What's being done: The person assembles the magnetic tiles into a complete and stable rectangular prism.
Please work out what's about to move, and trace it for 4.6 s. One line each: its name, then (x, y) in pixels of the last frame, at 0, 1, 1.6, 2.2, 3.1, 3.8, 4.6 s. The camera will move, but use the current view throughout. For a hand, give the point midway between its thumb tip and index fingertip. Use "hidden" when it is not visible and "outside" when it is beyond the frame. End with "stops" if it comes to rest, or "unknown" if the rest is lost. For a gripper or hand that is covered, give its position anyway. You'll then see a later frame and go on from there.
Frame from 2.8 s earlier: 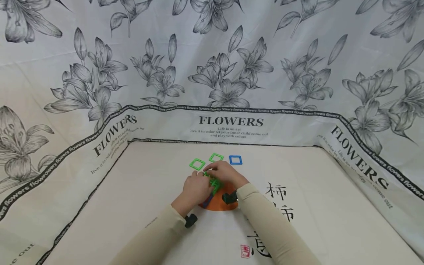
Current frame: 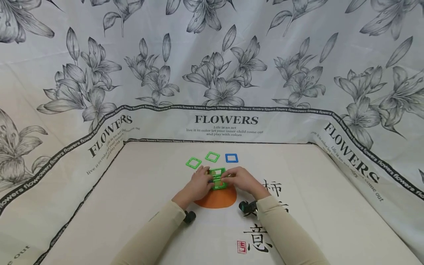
right hand: (227, 179) (227, 181) (227, 181) (226, 175) (228, 169) stops

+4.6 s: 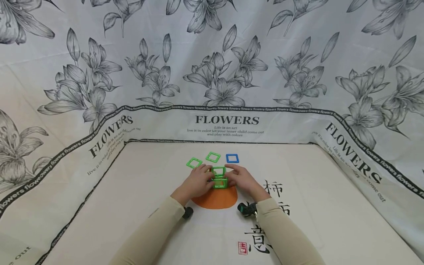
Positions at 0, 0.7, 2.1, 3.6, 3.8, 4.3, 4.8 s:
multicolored magnetic tile box: (213, 178) (214, 179) (214, 178) (215, 179) (216, 180) (218, 180) (222, 180)
green square magnetic tile: (194, 163) (197, 162) (196, 161) (197, 173) (200, 175) (203, 178) (206, 177)
left hand: (222, 181) (204, 161) (202, 163) (204, 175) (206, 176) (211, 178) (214, 178)
right hand: (231, 169) (233, 169) (233, 170) (235, 170) (236, 171) (238, 171) (240, 171)

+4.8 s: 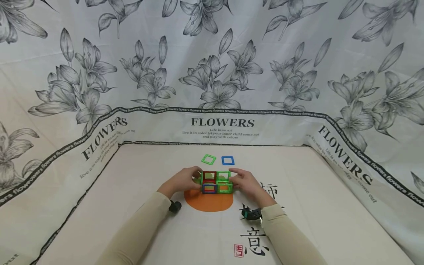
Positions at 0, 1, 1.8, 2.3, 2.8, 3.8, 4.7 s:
right hand: (236, 173) (241, 173) (241, 173) (241, 173) (238, 172) (237, 165) (234, 163)

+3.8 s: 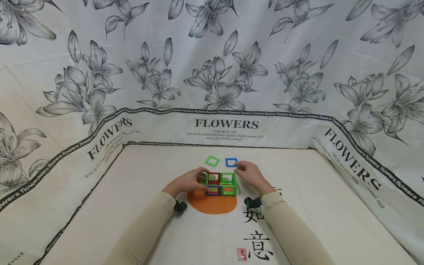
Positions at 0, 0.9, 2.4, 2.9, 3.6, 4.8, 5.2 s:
blue square magnetic tile: (231, 163) (232, 162) (234, 168) (236, 168) (239, 167) (226, 170) (220, 173)
right hand: (240, 167) (238, 165) (239, 170) (240, 171) (243, 171) (231, 175) (225, 179)

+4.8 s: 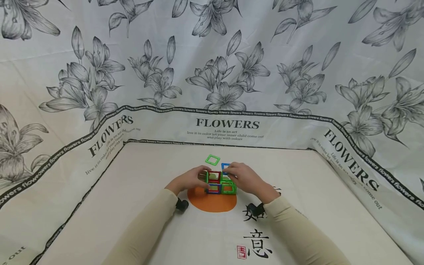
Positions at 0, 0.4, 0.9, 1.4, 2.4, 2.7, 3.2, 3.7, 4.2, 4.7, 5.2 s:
blue square magnetic tile: (227, 169) (221, 172) (216, 174) (213, 176) (213, 177) (212, 177) (211, 177) (211, 177) (211, 178) (213, 177) (209, 177)
right hand: (231, 174) (225, 178) (220, 180) (217, 181) (217, 181) (216, 181) (215, 181) (214, 181) (215, 181) (224, 172) (225, 162)

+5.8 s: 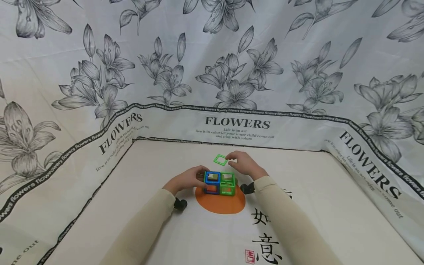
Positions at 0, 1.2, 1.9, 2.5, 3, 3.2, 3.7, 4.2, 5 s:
green square magnetic tile: (221, 160) (220, 160) (229, 164) (234, 171) (237, 175) (238, 177) (241, 168) (234, 172) (226, 175)
left hand: (217, 179) (216, 178) (216, 179) (220, 178) (226, 179) (228, 180) stops
right hand: (233, 161) (230, 164) (236, 167) (240, 172) unknown

